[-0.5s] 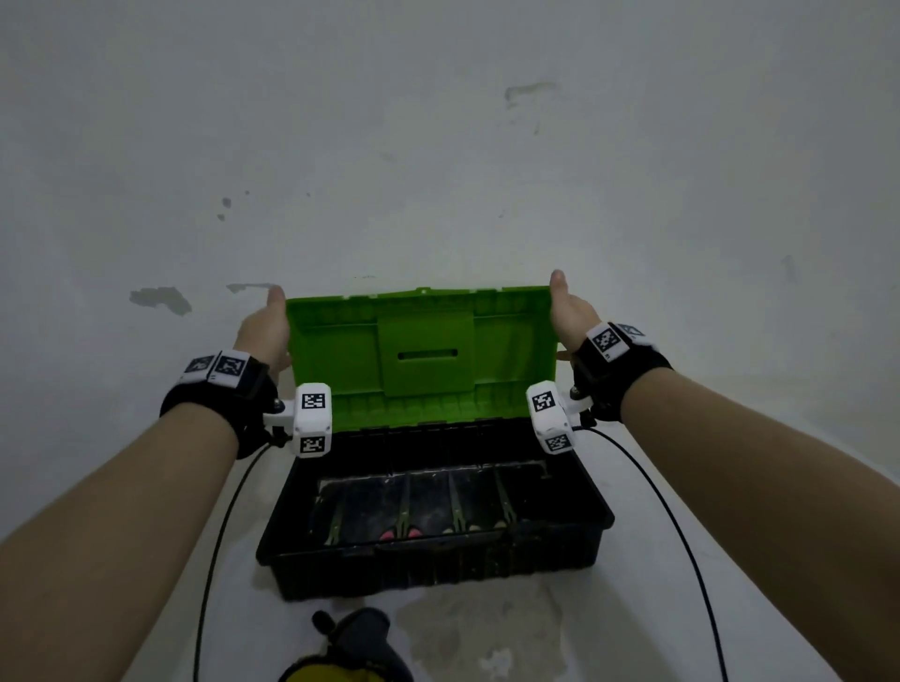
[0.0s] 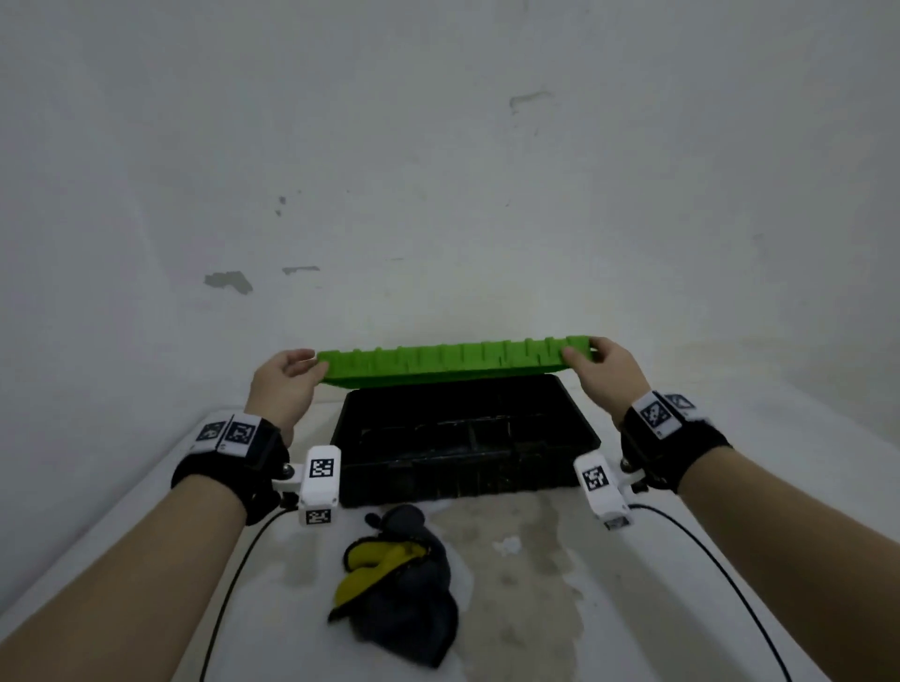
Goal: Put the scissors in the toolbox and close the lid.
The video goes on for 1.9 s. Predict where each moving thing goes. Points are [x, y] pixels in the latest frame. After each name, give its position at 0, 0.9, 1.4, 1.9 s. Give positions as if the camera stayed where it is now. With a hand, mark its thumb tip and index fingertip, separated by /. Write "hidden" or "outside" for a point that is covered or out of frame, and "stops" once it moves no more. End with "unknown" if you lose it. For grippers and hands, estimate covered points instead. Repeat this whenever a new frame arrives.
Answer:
green toolbox lid: [453, 363] [462, 403] [464, 395] [465, 393]
left hand: [323, 364]/[316, 356] [340, 446]/[336, 427] [350, 435]/[344, 418] [351, 432]/[345, 415]
right hand: [563, 348]/[574, 347] [583, 427]/[587, 397] [582, 417]/[585, 389] [581, 416]/[584, 387]

